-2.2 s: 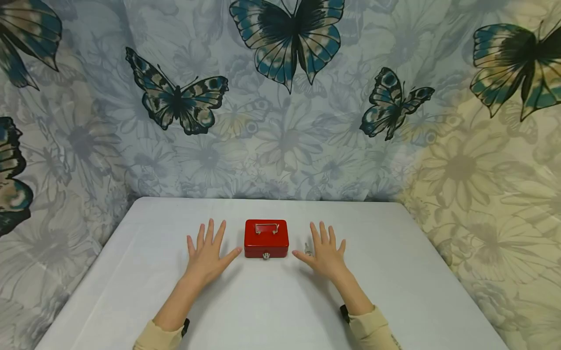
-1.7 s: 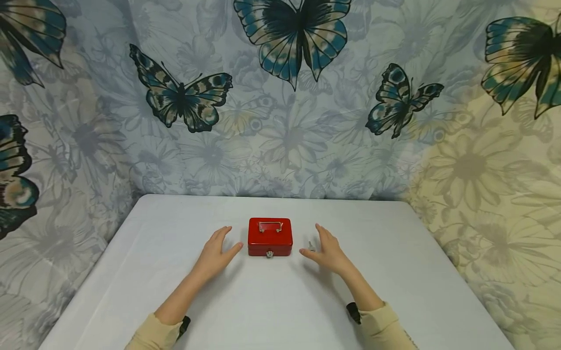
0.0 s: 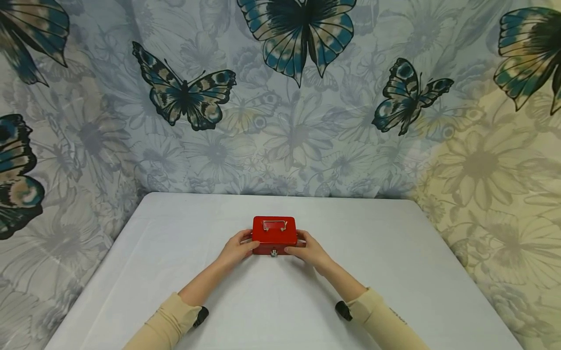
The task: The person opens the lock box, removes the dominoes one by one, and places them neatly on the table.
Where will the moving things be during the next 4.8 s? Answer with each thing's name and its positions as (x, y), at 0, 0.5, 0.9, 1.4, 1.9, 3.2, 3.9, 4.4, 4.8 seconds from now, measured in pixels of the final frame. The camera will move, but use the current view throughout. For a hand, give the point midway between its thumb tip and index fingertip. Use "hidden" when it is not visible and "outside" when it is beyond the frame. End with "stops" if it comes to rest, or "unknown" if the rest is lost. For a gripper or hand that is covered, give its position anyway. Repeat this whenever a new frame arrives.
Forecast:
right hand: (296, 240) (298, 239) (298, 240) (298, 241) (297, 243) (296, 242) (298, 228) stops

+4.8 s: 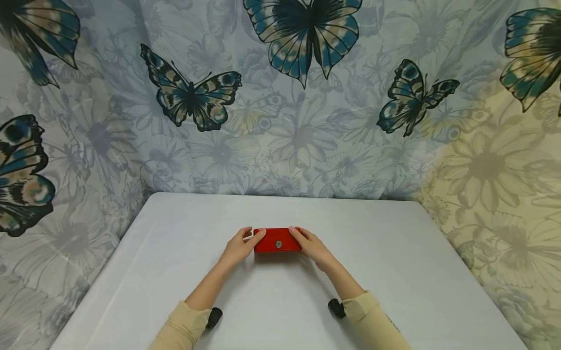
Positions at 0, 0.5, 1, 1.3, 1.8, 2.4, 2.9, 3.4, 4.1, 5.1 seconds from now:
small silver keys on a ring: hidden hidden hidden hidden (322, 251) (322, 251) (321, 250) (321, 250) (317, 253) (303, 249)
right hand: (300, 229) (300, 230) (300, 229) (308, 231) (330, 240) (330, 250) (330, 251) (330, 252) (325, 252) (312, 251)

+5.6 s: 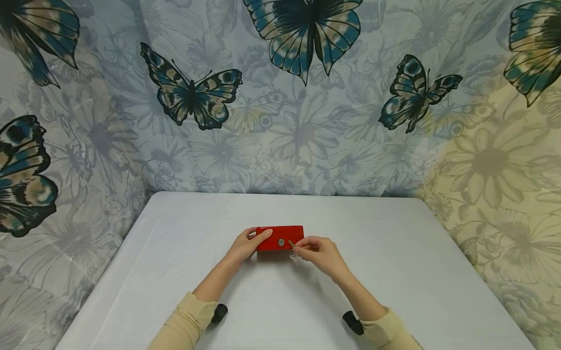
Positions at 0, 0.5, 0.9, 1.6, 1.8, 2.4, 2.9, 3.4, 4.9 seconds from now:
small silver keys on a ring: (294, 249) (287, 252) (287, 252) (285, 250) stops
right hand: (302, 251) (298, 254) (298, 253) (296, 251) (293, 247) (290, 244) (289, 243) (289, 243) (291, 248)

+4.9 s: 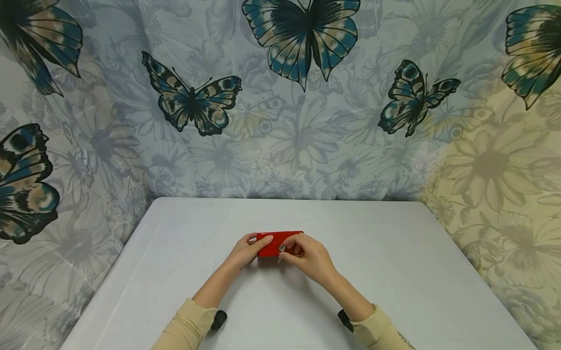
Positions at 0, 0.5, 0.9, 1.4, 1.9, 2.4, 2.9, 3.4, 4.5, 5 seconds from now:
red metal lock box: (280, 243) (280, 243) (280, 245) (281, 247) (281, 251) (281, 255) (282, 260) stops
small silver keys on a ring: (281, 253) (281, 252) (281, 253) (282, 256) (282, 263) (283, 273) (282, 283) (282, 290) stops
left hand: (271, 237) (271, 237) (271, 237) (272, 238) (272, 242) (273, 250) (273, 258) (276, 262) stops
right hand: (291, 253) (291, 253) (305, 238) (307, 243) (307, 249) (307, 255) (308, 261) (309, 264) (301, 259) (299, 260)

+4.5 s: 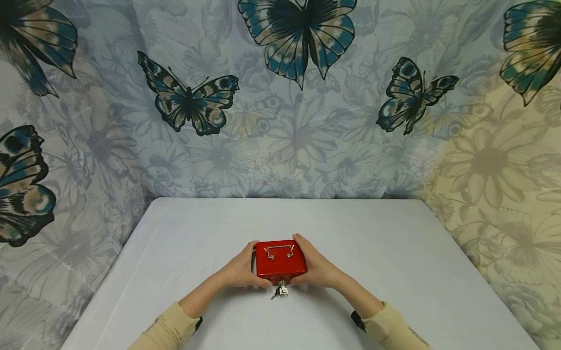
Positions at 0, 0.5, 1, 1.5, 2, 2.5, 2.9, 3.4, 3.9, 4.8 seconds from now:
red metal lock box: (281, 262) (281, 262) (281, 262) (280, 262) (280, 262) (281, 261) (280, 258) (280, 253) stops
right hand: (300, 258) (298, 259) (298, 260) (298, 258) (298, 249) (298, 238) (301, 228) (303, 223) (304, 220) (307, 237)

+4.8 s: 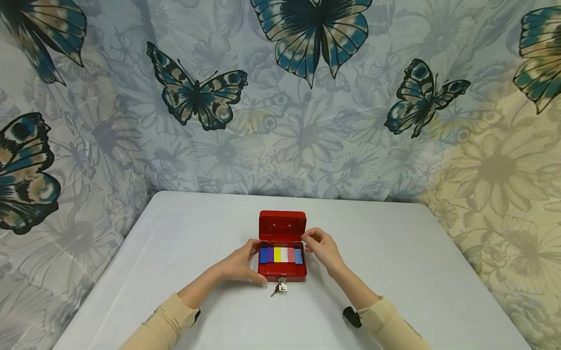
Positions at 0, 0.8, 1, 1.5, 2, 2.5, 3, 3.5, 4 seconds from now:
right hand: (310, 237) (281, 258) (277, 260) (274, 264) (273, 266) (270, 262) (269, 262) (270, 262) (277, 261)

